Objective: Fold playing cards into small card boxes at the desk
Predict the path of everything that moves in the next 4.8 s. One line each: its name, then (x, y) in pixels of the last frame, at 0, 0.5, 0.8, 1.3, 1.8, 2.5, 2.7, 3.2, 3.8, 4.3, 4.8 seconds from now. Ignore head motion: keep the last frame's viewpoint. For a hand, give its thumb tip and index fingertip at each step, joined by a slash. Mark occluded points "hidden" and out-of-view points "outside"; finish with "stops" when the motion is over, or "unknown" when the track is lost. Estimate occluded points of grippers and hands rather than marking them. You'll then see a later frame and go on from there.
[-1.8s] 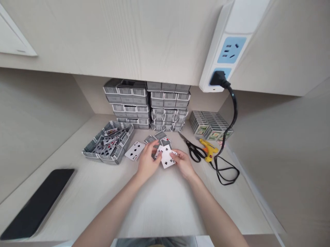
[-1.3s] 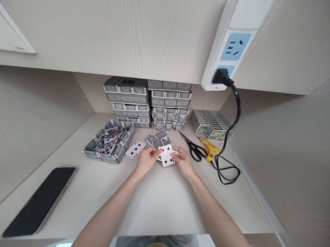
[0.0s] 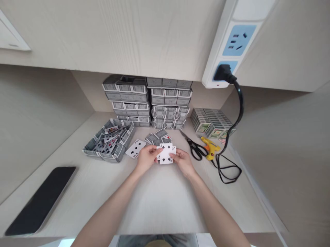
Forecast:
left hand: (163, 150)/(160, 152) (162, 150)/(160, 152) (162, 149)/(160, 153) (162, 149)/(161, 152) (164, 152)/(165, 156) (164, 152)/(163, 155) (164, 152)/(163, 155) (163, 153)/(160, 157) (162, 150)/(159, 158) (164, 151)/(161, 160) (165, 153)/(160, 161)

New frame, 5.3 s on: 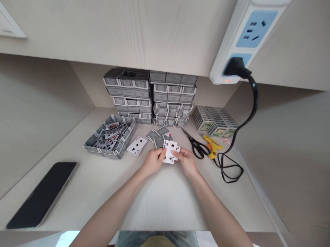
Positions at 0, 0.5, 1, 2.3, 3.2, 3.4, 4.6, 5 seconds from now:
left hand: (167, 151)/(161, 160) (165, 148)/(166, 150) (163, 149)/(161, 152) (168, 154)/(167, 157) (165, 151)/(164, 155) (167, 153)/(166, 157) stops
right hand: (173, 152)/(171, 150) (174, 151)/(173, 149) (173, 150)/(170, 148) (175, 151)/(174, 151) (172, 152)/(170, 154) (172, 153)/(170, 156) (178, 146)/(169, 148) (174, 151)/(171, 157)

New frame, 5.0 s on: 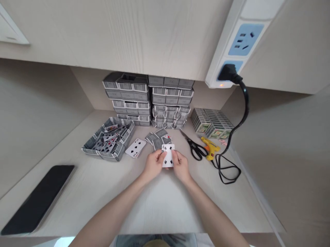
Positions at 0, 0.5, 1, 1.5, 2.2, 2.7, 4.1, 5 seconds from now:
pair of spade playing cards with grey backs: (168, 156) (168, 158) (168, 158) (167, 158) (167, 160) (167, 160) (164, 170) (164, 162)
left hand: (167, 154)/(167, 158) (165, 153)/(165, 152) (164, 152)/(164, 148) (162, 153)/(164, 147) (163, 152)/(164, 149) (163, 152)/(163, 153) (162, 157)/(163, 160) (166, 151)/(168, 154)
right hand: (173, 153)/(169, 159) (174, 154)/(170, 152) (174, 153)/(170, 151) (173, 153)/(170, 151) (173, 153)/(172, 153) (173, 154)/(171, 152) (168, 155)/(167, 164) (167, 156)/(163, 158)

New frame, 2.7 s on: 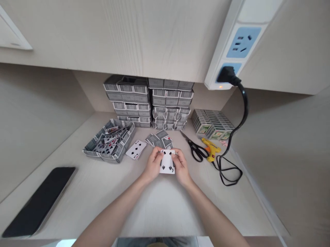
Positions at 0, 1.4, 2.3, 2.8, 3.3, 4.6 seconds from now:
pair of spade playing cards with grey backs: (167, 162) (165, 171) (165, 164) (164, 161) (165, 154) (162, 154)
left hand: (163, 153)/(163, 155) (162, 159)/(164, 161) (167, 152)/(168, 156) (166, 151)/(166, 155) (167, 154)/(162, 153) (156, 147)/(161, 147)
right hand: (173, 155)/(171, 153) (168, 157)/(168, 166) (168, 158)/(164, 160) (168, 157)/(164, 157) (172, 153)/(169, 153) (167, 157)/(168, 150)

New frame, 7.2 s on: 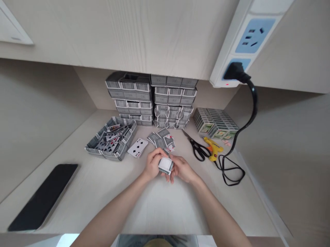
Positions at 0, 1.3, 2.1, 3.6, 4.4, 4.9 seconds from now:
pair of spade playing cards with grey backs: (166, 165) (164, 162) (168, 160) (168, 155) (175, 150) (172, 150)
left hand: (163, 156)/(166, 158) (167, 150)/(166, 155) (167, 153)/(165, 157) (164, 152)/(170, 147) (167, 154)/(164, 152) (169, 158)/(168, 157)
right hand: (170, 155)/(163, 165) (167, 161)/(161, 156) (170, 156)/(167, 160) (171, 156)/(168, 154) (180, 148)/(175, 148) (177, 150)/(175, 145)

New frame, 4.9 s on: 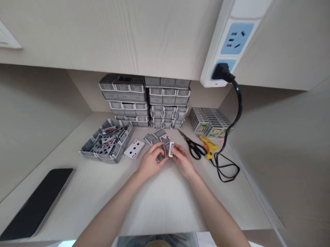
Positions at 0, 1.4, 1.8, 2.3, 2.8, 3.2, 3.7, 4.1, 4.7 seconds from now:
left hand: (165, 158)/(165, 157) (164, 161)/(164, 161) (165, 161)/(165, 162) (165, 162)/(166, 164) (169, 162)/(168, 161) (166, 155)/(167, 149) (164, 157)/(164, 144) (162, 157)/(165, 144) (161, 159)/(166, 147)
right hand: (173, 150)/(171, 145) (168, 154)/(168, 148) (168, 155)/(168, 149) (169, 155)/(170, 150) (170, 154)/(173, 148) (164, 162)/(170, 151) (172, 149)/(170, 145) (170, 152)/(169, 151) (168, 154)/(170, 154)

